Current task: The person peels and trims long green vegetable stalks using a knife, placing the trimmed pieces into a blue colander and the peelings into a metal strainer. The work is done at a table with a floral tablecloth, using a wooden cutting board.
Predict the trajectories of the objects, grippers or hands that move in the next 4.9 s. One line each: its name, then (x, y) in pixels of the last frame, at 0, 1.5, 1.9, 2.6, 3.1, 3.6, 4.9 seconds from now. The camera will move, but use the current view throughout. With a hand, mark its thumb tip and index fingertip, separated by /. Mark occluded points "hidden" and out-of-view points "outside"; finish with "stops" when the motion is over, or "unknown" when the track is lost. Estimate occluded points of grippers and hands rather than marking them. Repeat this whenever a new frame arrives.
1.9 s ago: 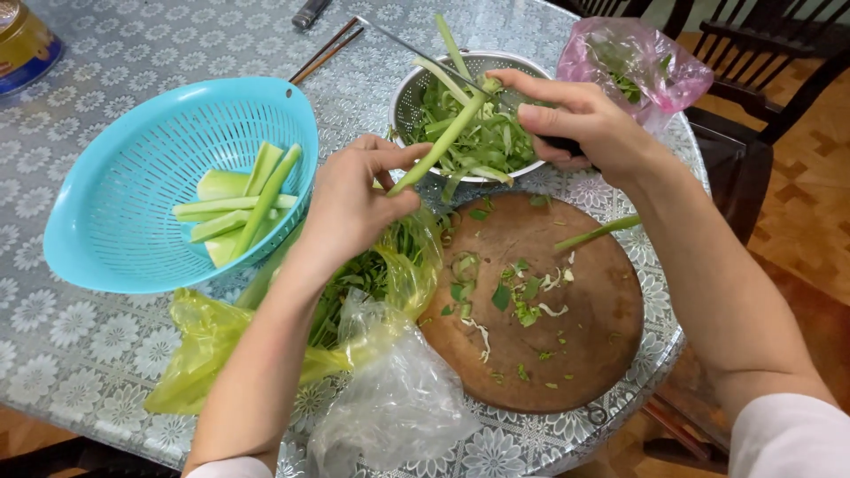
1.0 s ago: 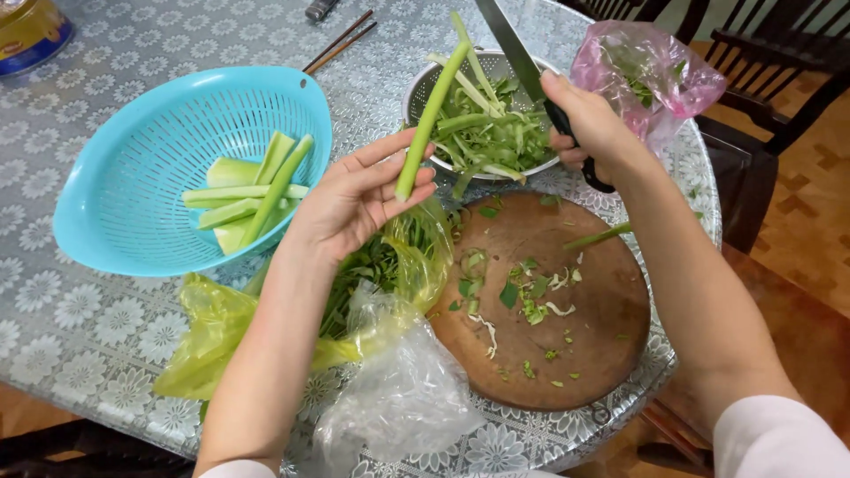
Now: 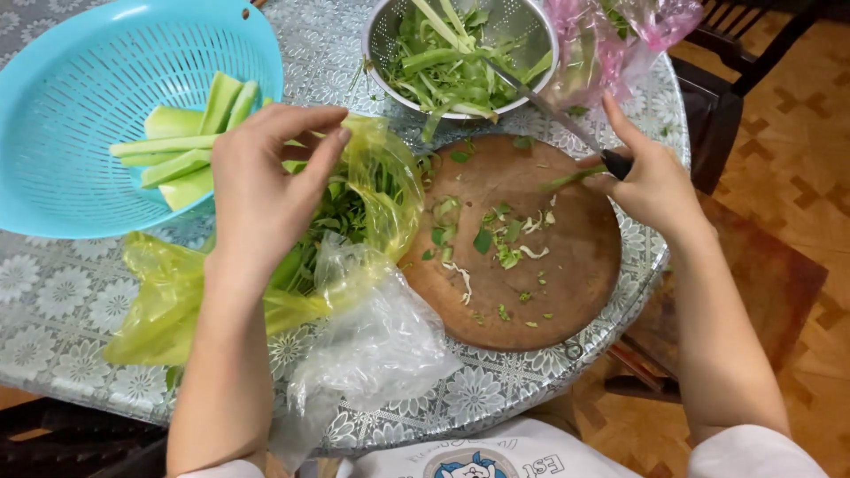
kitchen knife with black handle: (558, 116) (303, 186) (324, 171) (315, 173) (340, 140) (337, 136) (445, 45)
short thin green stalk tip: (574, 177) (535, 78) stops
yellow plastic bag of greens: (305, 246) (248, 257) (266, 262) (244, 278) (267, 242) (264, 230) (271, 238)
left hand: (347, 136)/(346, 111) (233, 289)/(226, 274) (214, 308)/(204, 316) (212, 365)/(174, 315) (190, 335)/(173, 287) (189, 311)/(149, 268) outside/(313, 39)
right hand: (588, 182)/(606, 89) (352, 232)/(331, 150) (367, 214)/(351, 131) (358, 217)/(331, 129) (374, 188)/(357, 112) (374, 186)/(358, 117) (379, 114)/(379, 93)

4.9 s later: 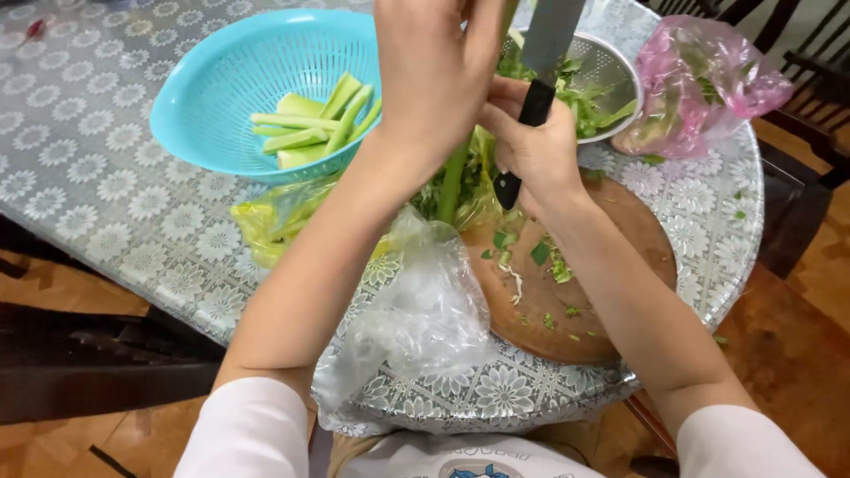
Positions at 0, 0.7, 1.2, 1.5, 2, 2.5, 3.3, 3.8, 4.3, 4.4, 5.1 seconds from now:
kitchen knife with black handle: (546, 53) (589, 185) (523, 170) (550, 160) (501, 200) (522, 190) (540, 187) (532, 176) (537, 156) (536, 157) (534, 57)
thick green stalk: (458, 159) (489, 165) (502, 232) (447, 186) (494, 114) (514, 114) (521, 106) (532, 115) (543, 133) (543, 133) (555, 169)
curved tapering green stalk: hidden (601, 112) (593, 181) stops
left hand: outside/(453, 21) (463, 187)/(461, 181) (494, 239)/(502, 228) (438, 164)/(458, 145) (494, 75)/(491, 82) (510, 67)/(501, 75) (513, 101)/(500, 73) (517, 118)/(495, 81) (533, 134)/(515, 90) (532, 128)/(521, 86) (547, 176)/(546, 118)
right hand: (476, 105)/(478, 90) (628, 243)/(612, 204) (563, 220)/(548, 188) (579, 198)/(544, 248) (542, 229)/(551, 158) (563, 222)/(567, 161) (581, 221)/(583, 164) (583, 210)/(586, 156) (595, 188)/(588, 141) (593, 189)/(587, 142) (585, 97)/(571, 65)

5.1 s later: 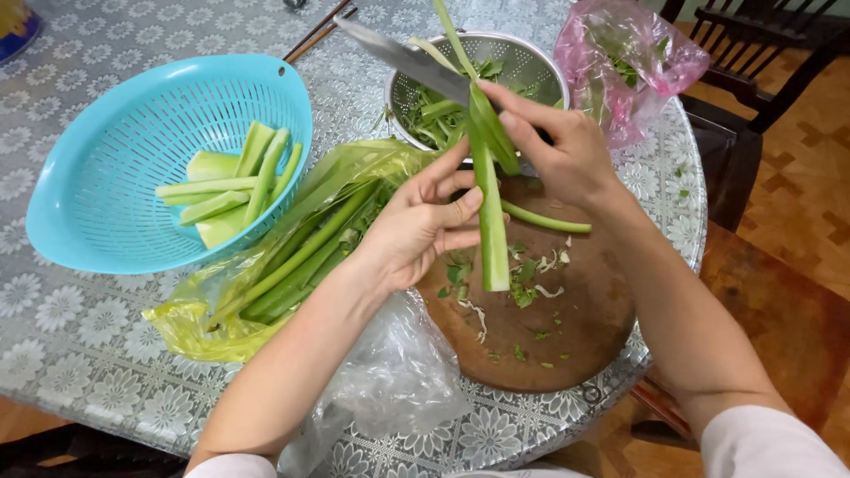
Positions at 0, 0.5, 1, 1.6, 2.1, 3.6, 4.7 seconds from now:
kitchen knife with black handle: (445, 82) (503, 55) (463, 102) (436, 183) (547, 14) (539, 25) (428, 187)
thick green stalk: (487, 193) (404, 166) (430, 120) (431, 104) (390, 171) (421, 156) (415, 98)
left hand: (480, 204)/(470, 139) (406, 175)/(391, 127) (416, 114)/(418, 98) (427, 106)/(436, 93) (391, 186)/(402, 157) (419, 172)/(433, 145) (418, 99)/(418, 81)
right hand: (503, 118)/(485, 86) (521, 76)/(492, 17) (502, 132)/(489, 81) (491, 206)/(468, 164) (548, 2)/(540, 24) (541, 20)/(547, 66) (477, 199)/(454, 132)

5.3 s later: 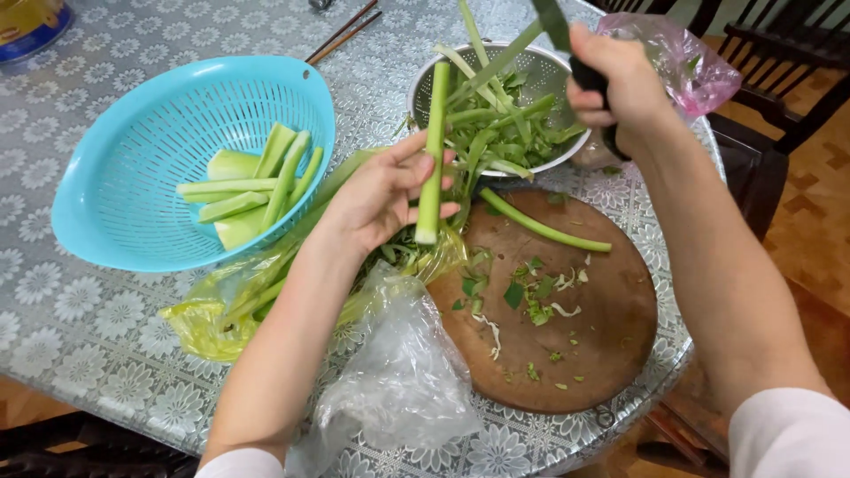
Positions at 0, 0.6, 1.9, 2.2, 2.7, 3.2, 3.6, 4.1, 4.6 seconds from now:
kitchen knife with black handle: (558, 29) (484, 69) (438, 194) (437, 182) (444, 159) (504, 45) (528, 49) (445, 155) (451, 158)
thick green stalk: (433, 153) (384, 133) (437, 105) (447, 113) (467, 142) (460, 201) (431, 164) (453, 150) (459, 154)
left hand: (435, 167)/(447, 132) (378, 146)/(387, 126) (436, 128)/(431, 108) (441, 136)/(439, 115) (452, 164)/(460, 143) (449, 223)/(463, 192) (427, 182)/(423, 157) (455, 167)/(447, 148) (459, 170)/(456, 151)
right hand: (563, 29)/(562, 76) (513, 91)/(511, 46) (491, 211)/(464, 159) (494, 206)/(471, 158) (494, 185)/(475, 129) (515, 48)/(489, 39) (528, 79)/(510, 50) (484, 176)/(469, 131) (494, 178)/(469, 130)

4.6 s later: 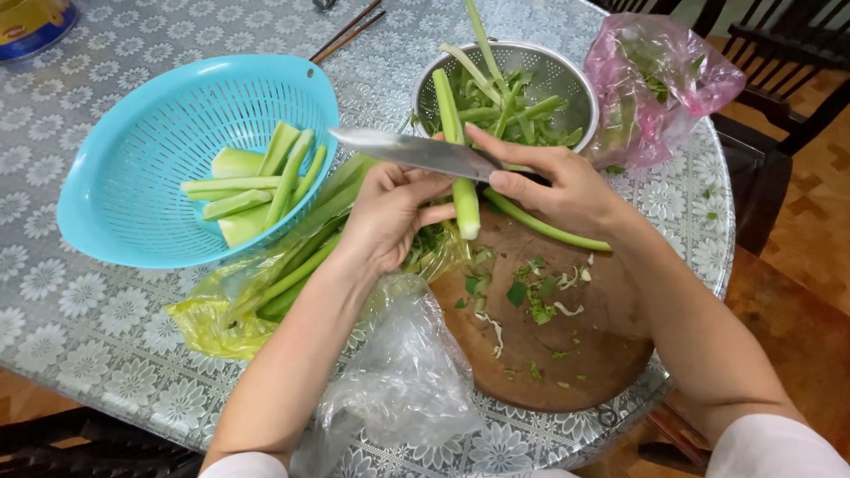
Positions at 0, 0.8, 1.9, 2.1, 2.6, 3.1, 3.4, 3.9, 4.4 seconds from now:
kitchen knife with black handle: (449, 158) (444, 152) (471, 177) (475, 175) (521, 89) (519, 81) (485, 87) (444, 216) (454, 221)
thick green stalk: (457, 154) (464, 171) (412, 128) (434, 135) (443, 157) (471, 141) (444, 129) (440, 121) (447, 126)
left hand: (457, 170)/(454, 151) (462, 190)/(460, 166) (437, 128)/(431, 136) (467, 152)/(451, 138) (453, 129)/(436, 147) (439, 144)/(439, 110) (451, 162)/(454, 134) (446, 141)/(454, 121) (450, 157)/(449, 126)
right hand: (492, 178)/(467, 131) (491, 175)/(466, 121) (517, 209)/(496, 155) (518, 209)/(504, 144) (472, 165)/(490, 122) (464, 159)/(534, 56) (468, 154)/(537, 56) (481, 239)/(479, 181) (500, 246)/(484, 193)

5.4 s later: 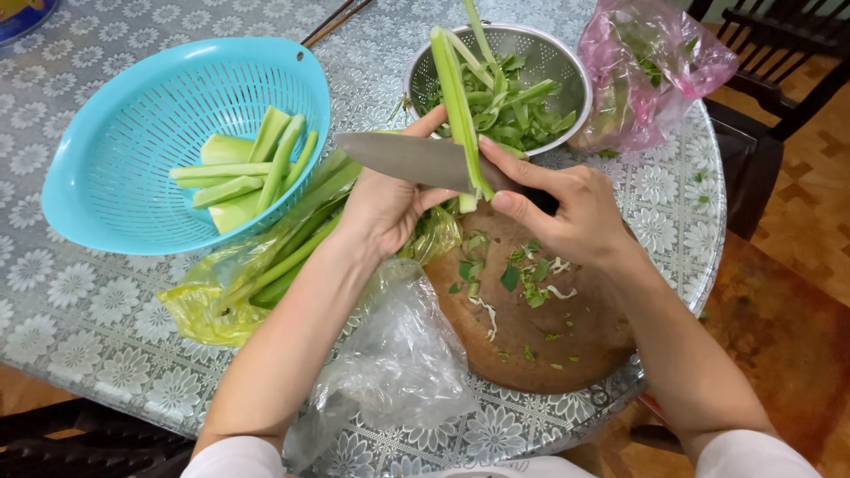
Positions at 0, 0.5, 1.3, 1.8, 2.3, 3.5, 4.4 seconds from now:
kitchen knife with black handle: (449, 166) (458, 126) (518, 40) (519, 133) (537, 108) (457, 155) outside
thick green stalk: (457, 119) (473, 147) (343, 130) (212, 145) (220, 168) stops
curved tapering green stalk: (513, 194) (513, 194) (513, 194) (540, 210) (553, 197) (457, 5) outside
left hand: (447, 148)/(442, 111) (470, 181)/(472, 134) (348, 167)/(332, 104) (288, 147)/(269, 106) (457, 121)/(466, 106) (477, 86)/(491, 93) (466, 102)/(489, 91)
right hand: (499, 196)/(486, 148) (506, 159)/(496, 111) (529, 70)/(540, 10) (527, 209)/(550, 108) (545, 191)/(608, 69) (495, 183)/(494, 119) outside

